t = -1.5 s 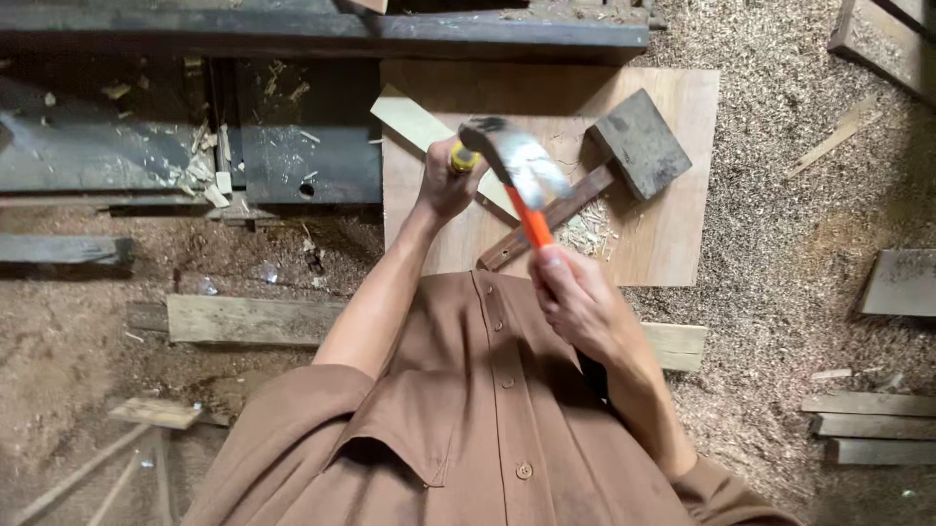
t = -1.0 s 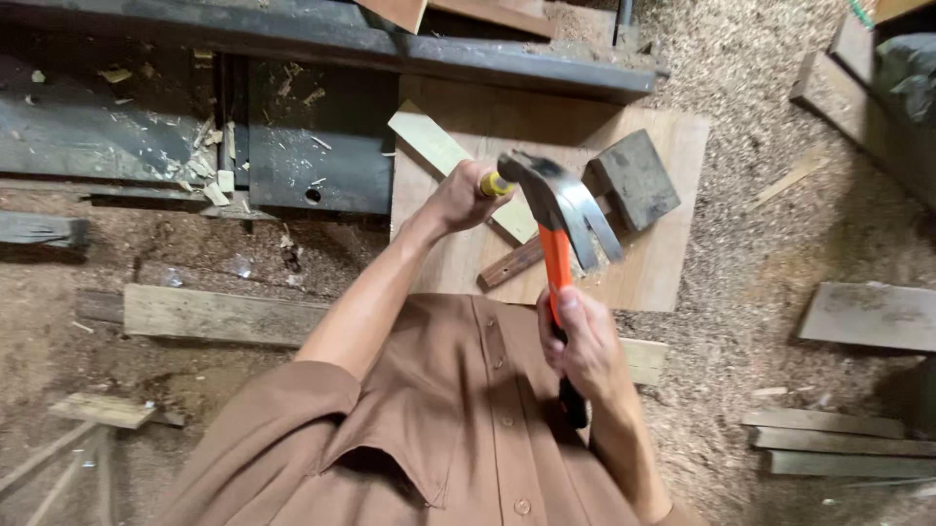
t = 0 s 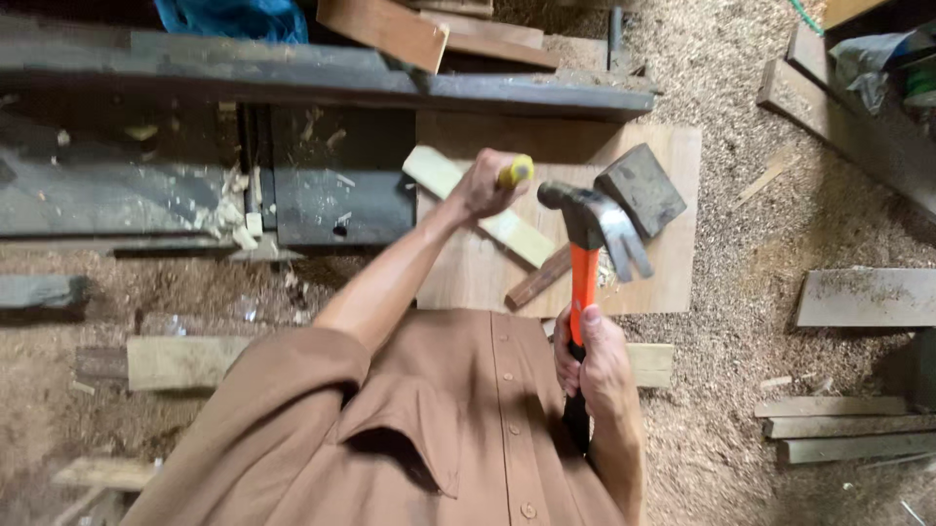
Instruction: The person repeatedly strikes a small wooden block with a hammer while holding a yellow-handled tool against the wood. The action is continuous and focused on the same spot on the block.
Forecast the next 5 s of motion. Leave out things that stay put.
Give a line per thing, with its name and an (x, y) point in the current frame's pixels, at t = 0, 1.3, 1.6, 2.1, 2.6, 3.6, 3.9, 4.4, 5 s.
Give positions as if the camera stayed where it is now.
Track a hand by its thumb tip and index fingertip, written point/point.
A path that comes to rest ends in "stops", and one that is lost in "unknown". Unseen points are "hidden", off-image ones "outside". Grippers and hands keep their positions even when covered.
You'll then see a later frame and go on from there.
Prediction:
claw hammer with orange handle: (585, 256) (560, 270) (567, 271) (549, 288) (543, 284) (603, 289) (612, 308) (567, 310) (574, 276)
yellow-handled chisel: (515, 172) (474, 210) (499, 230) (482, 222) (486, 223) (478, 203) (500, 224) (501, 226) (503, 183)
small pale wooden block: (480, 206) (466, 224) (470, 201) stops
left hand: (527, 184)/(512, 188) (499, 209)/(489, 224) (512, 230)/(505, 234) (511, 219)/(502, 231) (510, 223)/(502, 233) (503, 206)/(494, 222) (512, 223)/(501, 229) (513, 219)/(503, 229) (518, 188)/(512, 196)
right hand: (595, 311)/(564, 340) (576, 315)/(550, 345) (582, 319)/(549, 346) (552, 324)/(541, 356) (524, 315)/(533, 324) (556, 335)/(575, 373) (555, 343)/(576, 381) (536, 336)/(549, 348) (549, 327)/(559, 355)

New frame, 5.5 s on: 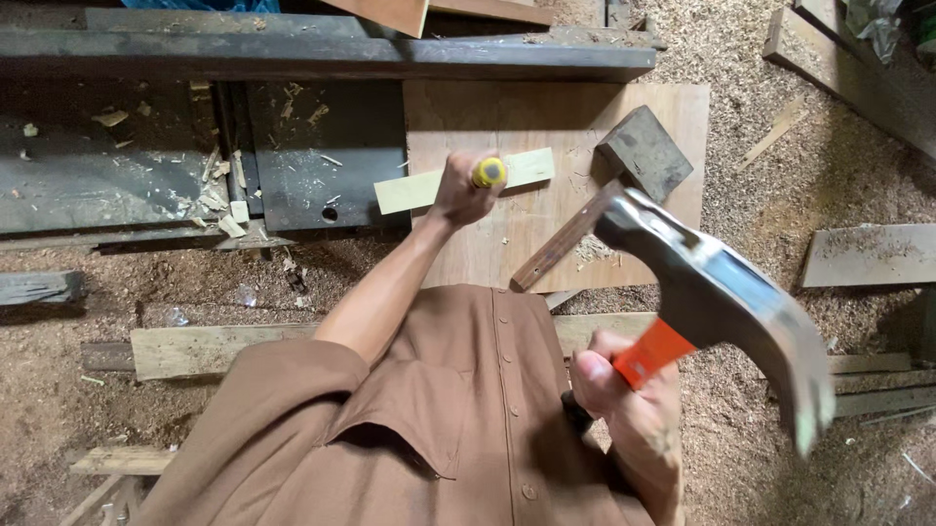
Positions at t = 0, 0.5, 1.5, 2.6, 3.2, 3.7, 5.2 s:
claw hammer with orange handle: (687, 314) (574, 266) (596, 278) (562, 246) (589, 276) (566, 284) (576, 273)
yellow-handled chisel: (488, 172) (489, 182) (494, 192) (496, 197) (486, 193) (492, 194) (496, 198)
left hand: (506, 173)/(493, 183) (504, 184)/(496, 185) (505, 190)/(492, 192) (508, 193)/(496, 195) (503, 184)/(489, 197) (501, 191)/(493, 190) (509, 185)/(492, 196)
right hand: (585, 361)/(605, 394) (530, 314)/(548, 349) (527, 309)/(538, 339) (534, 304)/(543, 328) (543, 322)/(558, 351) (539, 312)/(551, 327) (534, 307)/(549, 338)

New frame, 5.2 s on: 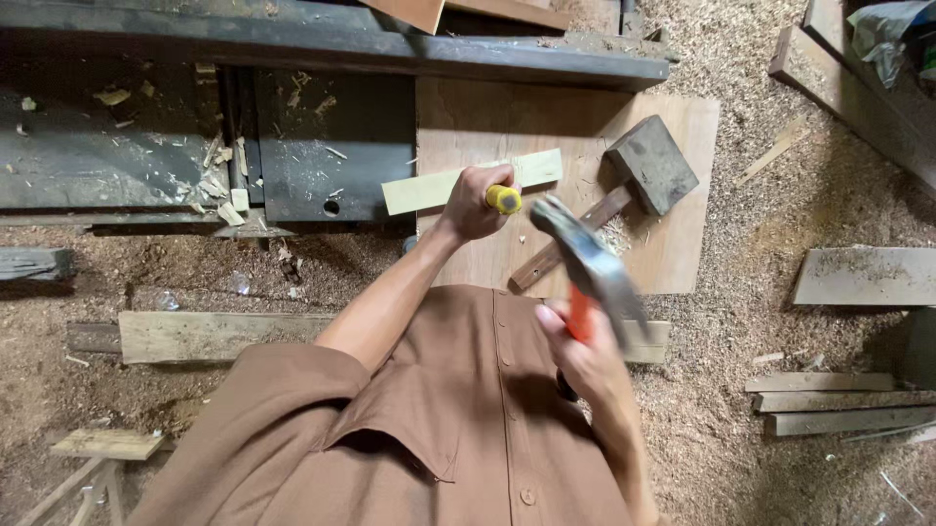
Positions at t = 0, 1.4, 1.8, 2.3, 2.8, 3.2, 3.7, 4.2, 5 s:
claw hammer with orange handle: (585, 281) (567, 271) (578, 288) (554, 264) (555, 260) (567, 269) (551, 273) (548, 271) (567, 276)
right hand: (541, 312)/(556, 344) (529, 312)/(548, 344) (534, 317)/(545, 331) (526, 311)/(536, 336) (535, 317)/(545, 340) (540, 316)/(544, 341) (538, 312)/(551, 339) (539, 318)/(544, 349) (539, 321)/(541, 323)

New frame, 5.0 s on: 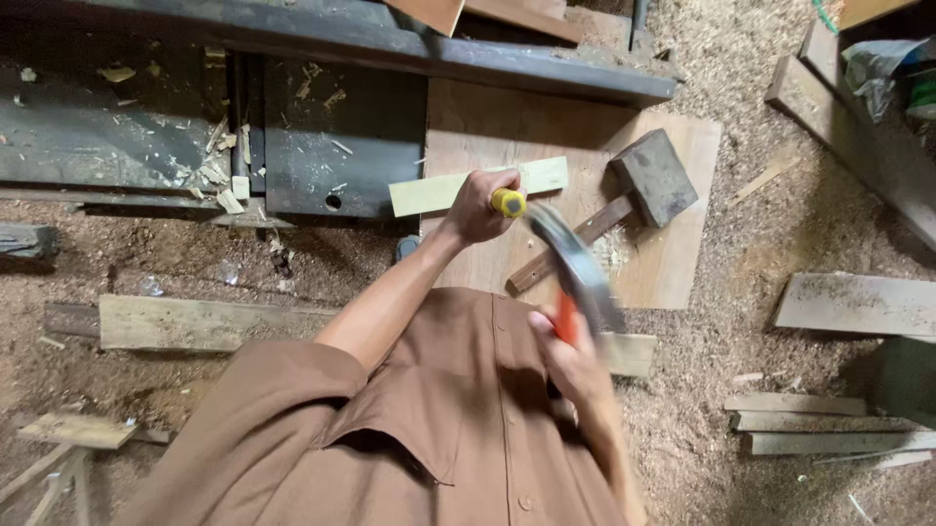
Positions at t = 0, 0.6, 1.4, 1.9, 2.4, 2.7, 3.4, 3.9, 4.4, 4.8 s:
claw hammer with orange handle: (572, 281) (551, 292) (548, 277) (548, 270) (590, 278) (618, 307) (609, 301) (623, 325) (629, 331) (653, 321)
right hand: (542, 324)/(544, 326) (539, 341)/(543, 356) (531, 328)/(536, 354) (535, 318)/(546, 346) (556, 320)/(562, 353) (555, 317)/(564, 352) (560, 322)/(563, 353) (564, 328)/(567, 356) (558, 322)/(564, 351) (568, 333)/(577, 369)

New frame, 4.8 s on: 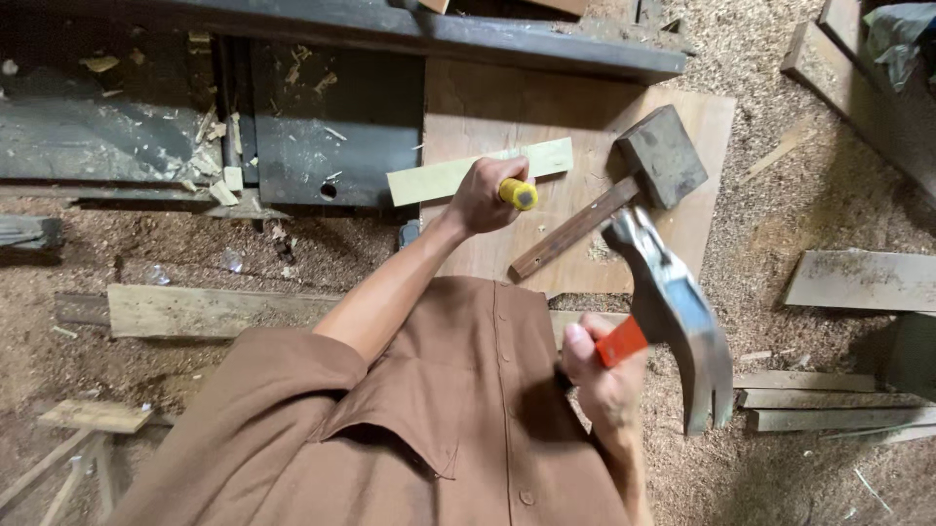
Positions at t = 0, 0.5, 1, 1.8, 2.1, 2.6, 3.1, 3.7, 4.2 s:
claw hammer with orange handle: (658, 316) (597, 349) (602, 321) (603, 341) (580, 271) (591, 281) (611, 302) (633, 325) (610, 311)
right hand: (570, 327)/(580, 364) (545, 326)/(561, 355) (543, 318)/(556, 347) (556, 336)/(573, 359) (546, 316)/(559, 349) (554, 324)/(566, 356) (573, 325)/(580, 351) (562, 308)/(563, 341) (543, 307)/(550, 340)

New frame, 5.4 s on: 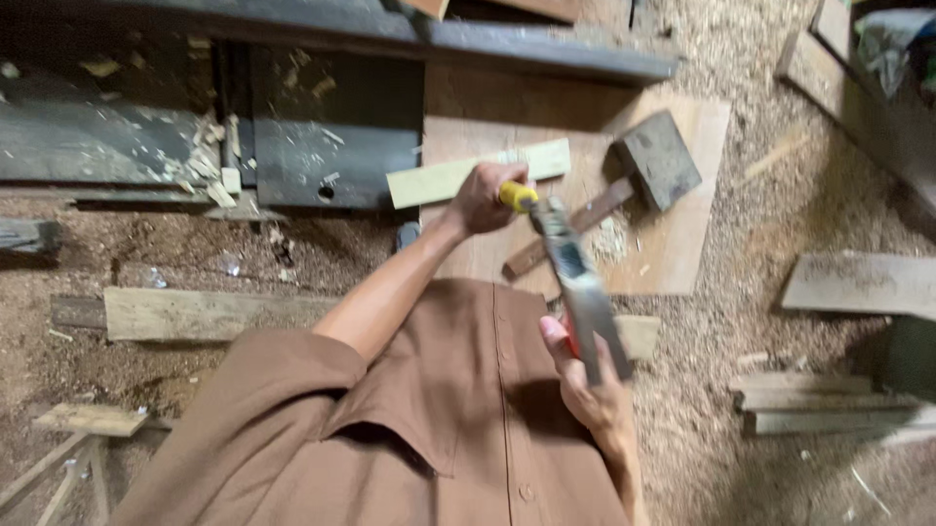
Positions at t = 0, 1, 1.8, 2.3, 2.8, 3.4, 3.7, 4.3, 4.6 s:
claw hammer with orange handle: (576, 295) (620, 312) (583, 260) (602, 249) (623, 227) (580, 224) (594, 238) (569, 233) (548, 234)
yellow-handled chisel: (516, 196) (515, 201) (505, 186) (442, 129) (494, 143) (496, 152) (506, 152) (486, 163) (490, 160)
left hand: (531, 194)/(518, 195) (533, 188)/(515, 194) (517, 185)/(509, 187) (489, 107)/(475, 133) (511, 152)/(506, 158) (506, 166)/(511, 161) (505, 172)/(501, 167) (499, 177)/(503, 163) (494, 180)/(500, 165)
right hand: (556, 331)/(563, 343) (546, 317)/(561, 353) (565, 309)/(554, 327) (634, 299)/(583, 313) (668, 272)/(607, 275) (601, 269)/(576, 264) (608, 289)/(584, 297) (599, 267)/(569, 294) (583, 270)/(568, 294)

